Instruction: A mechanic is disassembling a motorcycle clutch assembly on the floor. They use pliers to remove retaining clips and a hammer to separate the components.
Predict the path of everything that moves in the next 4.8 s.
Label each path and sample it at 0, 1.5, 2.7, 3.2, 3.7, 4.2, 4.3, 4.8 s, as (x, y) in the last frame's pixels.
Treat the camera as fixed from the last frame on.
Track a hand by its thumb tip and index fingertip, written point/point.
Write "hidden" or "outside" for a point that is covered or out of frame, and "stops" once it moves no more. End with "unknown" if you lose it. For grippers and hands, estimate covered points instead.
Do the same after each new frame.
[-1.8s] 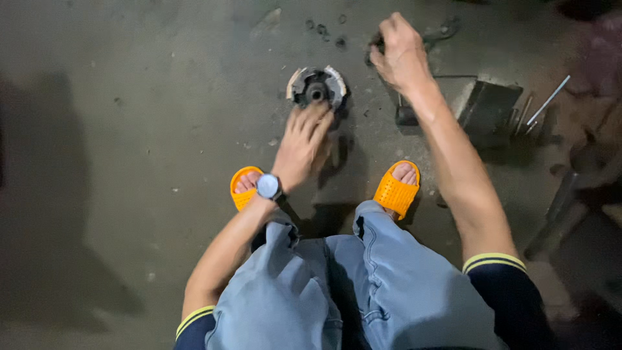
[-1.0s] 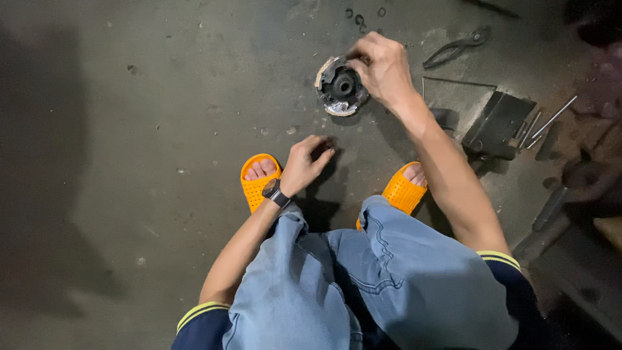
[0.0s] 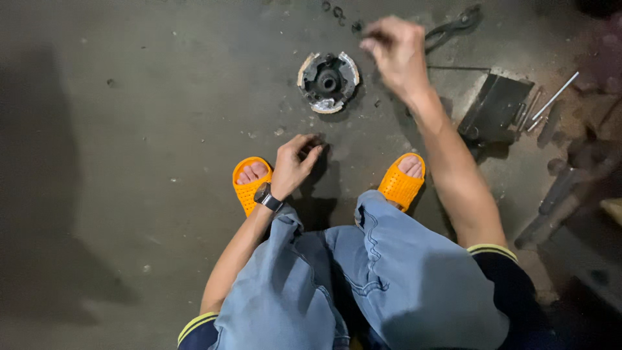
metal pliers: (453, 27) (453, 27) (453, 27) (440, 29) (513, 44) (334, 96) stops
small retaining clip: (326, 6) hidden hidden hidden (311, 60) (323, 79) (327, 80) (328, 83)
left hand: (319, 147)/(320, 141) (319, 145)/(316, 144) (321, 21)/(324, 9) (328, 13)/(332, 2) (306, 60)/(301, 49) (318, 78)/(316, 80) (320, 80)/(320, 80) (323, 87)/(322, 86)
right hand: (361, 40)/(364, 38) (334, 9)/(326, 6) (322, 120)/(320, 97) (466, 9)/(464, 31) (495, 38)/(482, 69) (337, 106)/(343, 128) stops

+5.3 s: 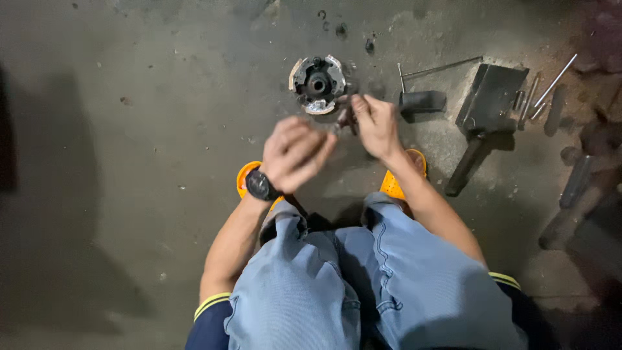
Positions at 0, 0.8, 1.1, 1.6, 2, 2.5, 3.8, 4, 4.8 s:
metal pliers: (347, 115) (357, 116) (357, 110) (363, 112) (353, 143) (346, 100) (338, 71) stops
small retaining clip: (319, 97) (331, 126) (336, 125) (306, 58) hidden hidden hidden hidden hidden
left hand: (329, 140)/(335, 144) (325, 123)/(325, 129) (332, 127)/(334, 117) (308, 61)/(303, 63) (312, 46)/(311, 51) (311, 64)/(310, 51) (307, 60)/(309, 50) (308, 59)/(310, 51) (312, 66)/(314, 57)
right hand: (350, 95)/(349, 122) (328, 128)/(336, 136) (338, 125)/(342, 135) (350, 125)/(353, 136) (353, 143)/(340, 144) (348, 95)/(343, 103) (330, 61)/(337, 79) (330, 62)/(339, 78) (328, 64)/(344, 87)

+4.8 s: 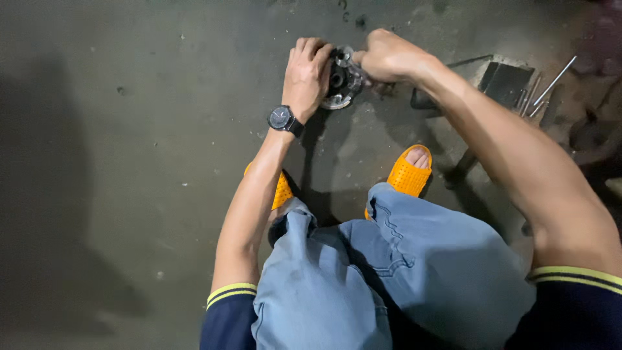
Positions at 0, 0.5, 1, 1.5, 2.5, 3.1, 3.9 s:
round three-shoe clutch assembly: (336, 79) (334, 78) (343, 77) (355, 78) stops
metal pliers: (358, 68) (339, 49) (357, 55) (449, 98) (373, 85) (365, 84) (370, 101)
small retaining clip: (342, 4) (342, 4) (342, 4) (345, 9) (354, 20) (356, 61) hidden
left hand: (331, 58)/(334, 49) (344, 102)/(313, 56) (346, 106)/(316, 56) (332, 1)/outside (351, 27)/(352, 12) (351, 62)/(349, 66) (371, 105)/(375, 113)
right hand: (352, 58)/(369, 83) (351, 38)/(350, 60) (358, 43)/(362, 68) (462, 83)/(445, 82) (384, 81)/(379, 103) (361, 92)/(367, 109) (383, 88)/(378, 110)

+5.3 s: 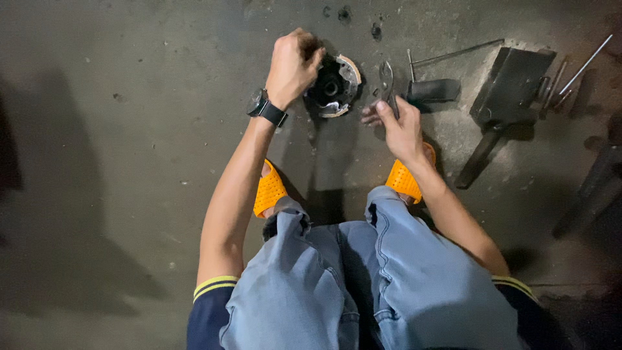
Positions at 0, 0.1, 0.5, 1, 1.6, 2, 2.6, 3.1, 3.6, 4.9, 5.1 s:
round three-shoe clutch assembly: (331, 87) (331, 87) (332, 84) (315, 79) (313, 78) (311, 77) (315, 76) (324, 87) (328, 91) (333, 88) (333, 88)
metal pliers: (389, 92) (389, 97) (367, 89) (350, 76) (344, 67) (338, 65) (342, 65) (340, 32) (340, 26) (333, 86) (329, 89)
small retaining clip: (327, 12) (327, 12) (327, 12) (327, 12) (327, 12) (327, 12) (327, 12) hidden hidden (316, 68) (316, 72)
left hand: (321, 49)/(311, 58) (320, 49)/(312, 58) (325, 65)/(325, 53) (321, 65)/(322, 53) (319, 64)/(319, 52) (319, 64)/(319, 51) (320, 64)/(321, 51) (341, 118)/(305, 66) (334, 117)/(305, 71) (311, 69)/(311, 64) (315, 75)/(313, 76)
right hand: (379, 101)/(372, 108) (380, 107)/(374, 113) (366, 92)/(366, 84) (349, 67)/(354, 85) (339, 59)/(348, 81) (336, 57)/(343, 81) (339, 58)/(356, 86) (342, 37)/(356, 64) (342, 39)/(346, 57) (336, 94)/(338, 116) (330, 98)/(338, 119)

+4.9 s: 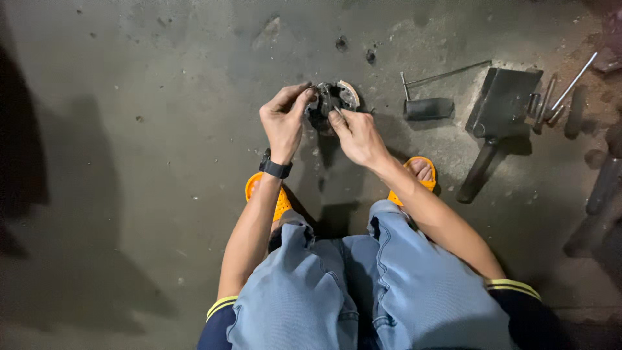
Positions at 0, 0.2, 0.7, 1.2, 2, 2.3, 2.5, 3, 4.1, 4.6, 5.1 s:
metal pliers: (331, 105) (328, 107) (331, 109) (361, 120) (387, 123) (373, 126) (363, 108) (348, 107) (343, 101) (348, 93) (336, 89)
left hand: (310, 90)/(311, 86) (313, 95)/(312, 96) (321, 102)/(319, 102) (313, 101)/(314, 95) (326, 83)/(320, 88) (327, 88)/(328, 86) (326, 98)/(325, 87) (323, 96)/(325, 85) (322, 96)/(324, 86) (339, 131)/(310, 89) (335, 139)/(308, 100)
right hand: (334, 112)/(338, 132) (329, 116)/(337, 135) (336, 114)/(341, 134) (359, 127)/(353, 133) (381, 131)/(378, 143) (369, 129)/(370, 142) (358, 113)/(364, 104) (344, 100)/(346, 111) (338, 94)/(348, 112) (343, 80)/(349, 99) (345, 83)/(343, 98)

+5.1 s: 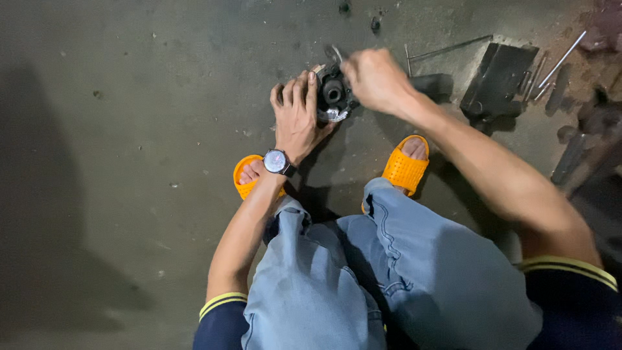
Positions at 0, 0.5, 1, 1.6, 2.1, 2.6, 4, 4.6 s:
round three-shoe clutch assembly: (332, 93) (327, 62) (327, 62) (327, 62) (327, 62) (327, 62) (332, 60) (344, 67)
metal pliers: (343, 62) (469, 87) (380, 107) (336, 136) (337, 138) (338, 143) (353, 86) (398, 84)
small dark clutch spring: hidden outside outside (323, 129) (324, 132) (332, 135) hidden hidden
left hand: (336, 118)/(311, 74) (326, 54)/outside outside (326, 128)/(321, 117) (332, 137)/(329, 129) (330, 138)/(337, 129) (337, 82)/(334, 79) (349, 4)/outside
right hand: (354, 55)/(350, 73) (427, 66)/(429, 58) (374, 114)/(372, 123) (338, 142)/(356, 152) (332, 147)/(348, 155) (329, 148)/(343, 160) (352, 100)/(355, 112) (388, 94)/(377, 94)

